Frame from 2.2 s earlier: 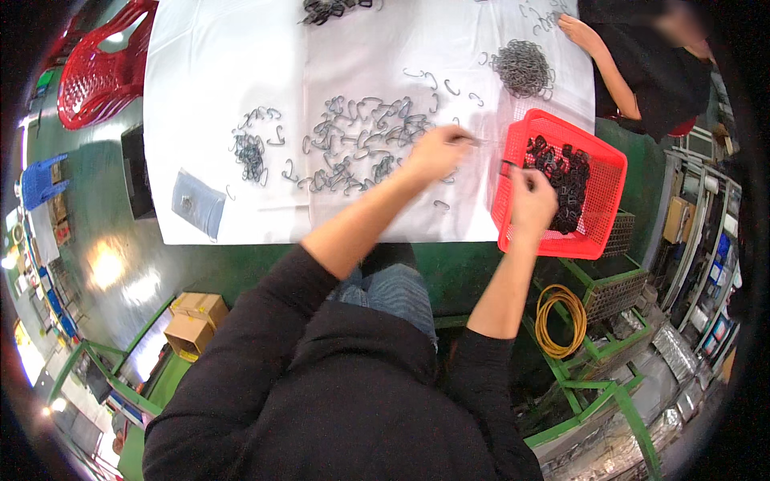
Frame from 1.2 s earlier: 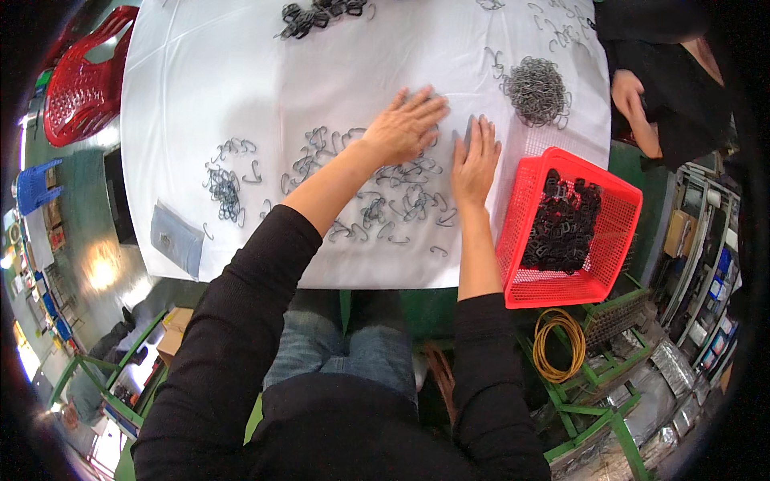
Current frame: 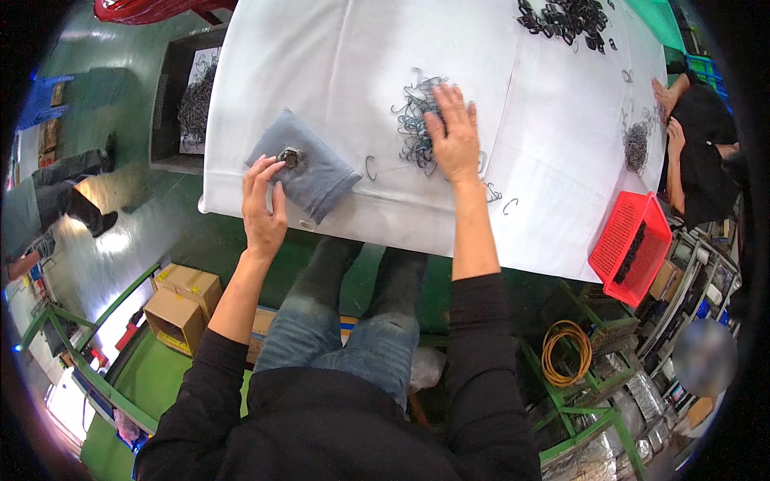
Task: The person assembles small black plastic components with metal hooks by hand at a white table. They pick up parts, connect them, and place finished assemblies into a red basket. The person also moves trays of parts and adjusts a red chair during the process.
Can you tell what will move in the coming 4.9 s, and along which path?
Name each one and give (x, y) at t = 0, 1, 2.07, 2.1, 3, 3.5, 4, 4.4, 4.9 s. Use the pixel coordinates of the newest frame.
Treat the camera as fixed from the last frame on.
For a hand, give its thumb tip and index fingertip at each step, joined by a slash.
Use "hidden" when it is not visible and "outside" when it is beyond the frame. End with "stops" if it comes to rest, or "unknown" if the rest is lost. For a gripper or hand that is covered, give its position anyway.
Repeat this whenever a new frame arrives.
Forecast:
black tray of dark hooks: hidden (121, 198) (200, 103) (199, 103) (162, 155) (159, 179) (181, 190) (193, 189) (198, 163)
black tray of blue hooks: hidden hidden hidden hidden (234, 97) (234, 97) (234, 97) (229, 93) (156, 120)
blue-grey pouch: (303, 165) (280, 164) stops
pile of blue metal hooks: (421, 124) (404, 122) stops
left hand: (275, 186)/(279, 163) (237, 312)/(223, 303) (206, 140)/(209, 144) (204, 141)/(207, 144) (171, 200)/(172, 202) (173, 217)/(173, 217) (193, 221)/(194, 221) (205, 220)/(205, 219) (197, 186)/(199, 185)
right hand: (430, 114)/(439, 91) (418, 94)/(445, 69) (261, 76)/(285, 53) (261, 76)/(287, 55) (268, 74)/(284, 50) (153, 170)/(151, 165) (243, 134)/(249, 145) (237, 120)/(233, 123) (174, 143)/(179, 143)

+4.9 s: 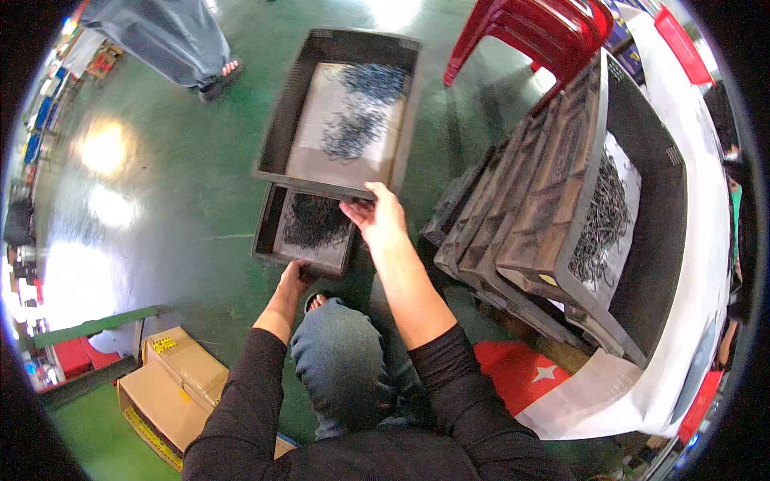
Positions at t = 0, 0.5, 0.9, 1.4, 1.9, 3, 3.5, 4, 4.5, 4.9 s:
black tray of dark hooks: (308, 224) (419, 167) (501, 144) stops
black tray of blue hooks: (343, 114) (328, 121) (323, 117) outside hidden (614, 440) (616, 452) (619, 452) hidden hidden
pile of blue metal hooks: (703, 335) (703, 335) (703, 335) (703, 335) (703, 335) (699, 347) (655, 439) (576, 439) outside hidden
left hand: (304, 263)/(308, 262) (371, 213)/(376, 212) (284, 227)/(292, 229) (166, 183)/(180, 118) unknown
right hand: (367, 183)/(364, 187) (357, 196)/(354, 204) (356, 203)/(356, 207) (508, 247)/(445, 288) unknown

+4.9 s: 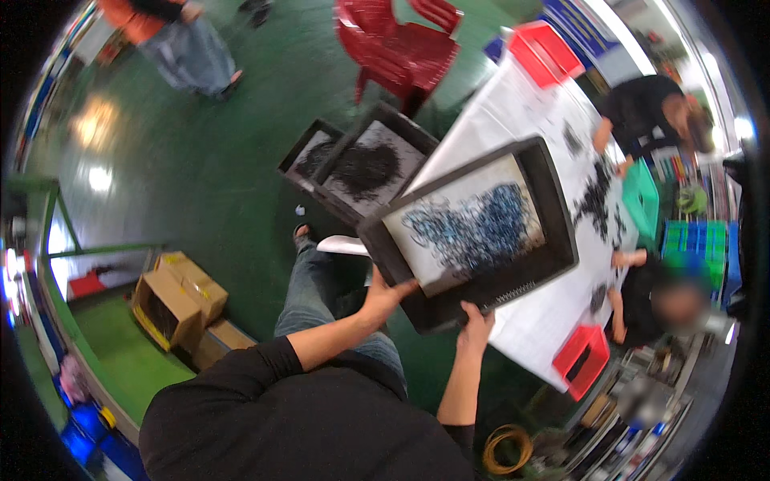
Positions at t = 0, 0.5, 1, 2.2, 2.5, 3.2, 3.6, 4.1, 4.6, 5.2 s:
black tray of blue hooks: (469, 233) (268, 123) (308, 141) (324, 135) stops
pile of blue metal hooks: (472, 228) (270, 132) (312, 150) hidden hidden hidden hidden hidden hidden hidden
pile of grey metal hooks: (598, 298) (598, 298) (598, 298) (598, 298) (598, 298) (598, 298) (592, 302) (535, 276) stops
left hand: (417, 282)/(393, 252) (249, 182)/(236, 175) (295, 183)/(284, 184) (338, 262)/(334, 261) (362, 268)/(350, 273) (516, 245)/(523, 229) (518, 250)/(526, 234) (518, 249)/(526, 234) (519, 251)/(529, 236) (549, 257)/(554, 249)
right hand: (463, 301)/(479, 288) (392, 257)/(428, 234) (395, 272)/(434, 245) (421, 306)/(424, 289) (492, 341)/(496, 331) (588, 287)/(595, 289) (592, 281)/(595, 282) (591, 283)/(597, 286) (575, 283)/(581, 280) (554, 297)/(560, 295)

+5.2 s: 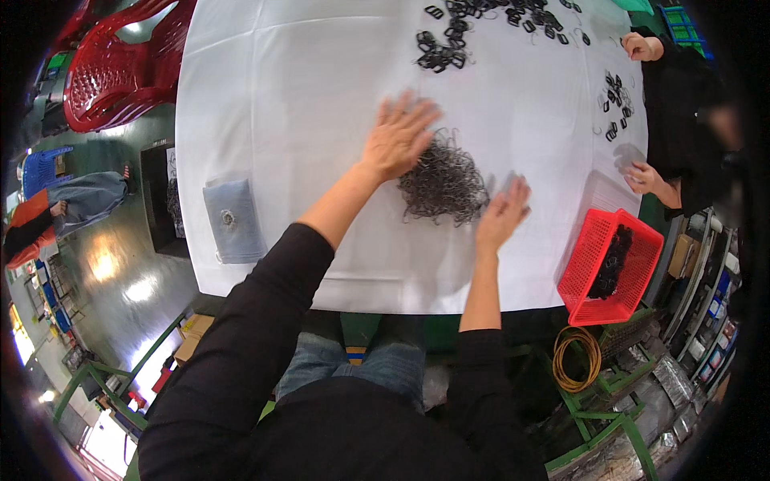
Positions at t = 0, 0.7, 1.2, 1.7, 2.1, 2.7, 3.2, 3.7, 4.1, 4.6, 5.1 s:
blue-grey pouch: (233, 220) (233, 220) (221, 262) (203, 309) (209, 302) (213, 320) (216, 307) (250, 182) (242, 167) stops
pile of grey metal hooks: (442, 180) (307, 193) (300, 189) (178, 200) (178, 200) (178, 200) (178, 200) (178, 200) (178, 200) hidden hidden
handful of black plastic buckles: hidden hidden hidden hidden hidden hidden hidden hidden (467, 15) (437, 57) (495, 108)
left hand: (427, 135)/(435, 113) (254, 202)/(223, 178) (240, 266)/(201, 243) (216, 313)/(184, 299) (221, 309)/(188, 287) (223, 325)/(190, 307) (223, 315)/(189, 293) (258, 201)/(231, 152) (317, 90)/(308, 61) (312, 94)/(306, 64) (344, 71)/(334, 49)
right hand: (497, 191)/(515, 176) (399, 127)/(417, 103) (285, 213)/(281, 179) (167, 237)/(154, 218) (333, 110)/(355, 85) (177, 207)/(169, 189) (193, 231)/(201, 233) (388, 80)/(390, 74) (465, 18)/(467, 7) (429, 73)/(429, 52) (492, 105)/(499, 87)

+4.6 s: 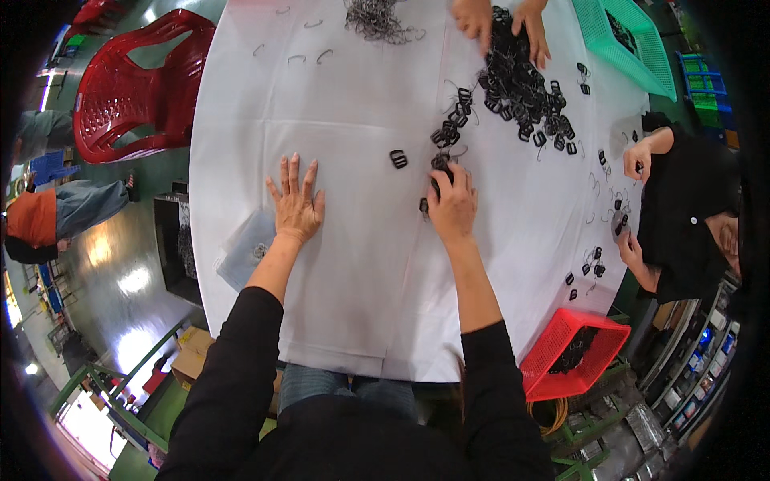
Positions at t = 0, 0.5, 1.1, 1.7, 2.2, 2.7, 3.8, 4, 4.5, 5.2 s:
handful of black plastic buckles: (398, 159) (398, 159) (366, 180) (411, 208) (405, 227) (423, 225) (406, 219) (393, 233) (433, 235) (395, 233)
handful of black plastic buckles: (442, 172) (487, 226) (503, 235) (498, 256) (490, 280) (485, 253) (497, 257) (499, 264) (498, 257) (489, 281)
left hand: (320, 192)/(315, 161) (351, 175)/(344, 150) (371, 181)/(372, 163) (430, 199)/(426, 193) (428, 218)/(429, 218) (432, 230)/(425, 218) (422, 231)/(412, 224) (414, 235)/(411, 232) (446, 254)/(433, 242) (417, 248)/(414, 238)
right hand: (431, 188)/(434, 166) (485, 224)/(496, 204) (508, 230)/(505, 230) (486, 253)/(496, 250) (493, 262)/(488, 260) (490, 245)/(487, 236) (497, 252)/(496, 242) (498, 250)/(495, 243) (484, 248)/(488, 247) (475, 277)/(479, 273)

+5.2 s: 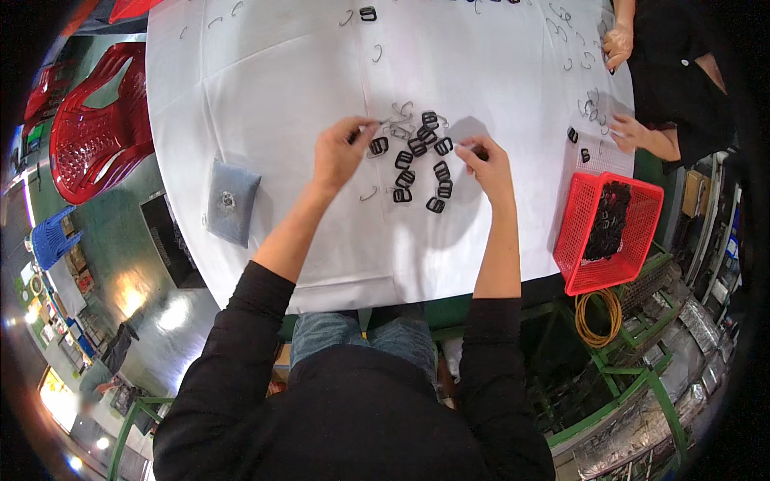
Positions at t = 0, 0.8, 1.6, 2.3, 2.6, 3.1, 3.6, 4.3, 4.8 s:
handful of black plastic buckles: (357, 133) (322, 154) (499, 173) (605, 197) (592, 196) (607, 198) (597, 194) hidden hidden
handful of black plastic buckles: (478, 153) (441, 177) (560, 247) (590, 230) (590, 223) (588, 229) (586, 227) (591, 219) hidden
left hand: (378, 134)/(373, 127) (331, 132)/(344, 150) (533, 201)/(529, 197) (622, 215)/(617, 209) (611, 213)/(605, 208) (625, 221)/(625, 206) (540, 193)/(545, 176) (427, 217)/(431, 203) (408, 150)/(395, 134)
right hand: (459, 151)/(464, 148) (435, 176)/(441, 176) (562, 234)/(558, 234) (585, 230)/(585, 227) (582, 227)/(583, 226) (583, 225)/(583, 222) (581, 235)/(589, 220) (587, 218)/(593, 219) (537, 211)/(541, 204)

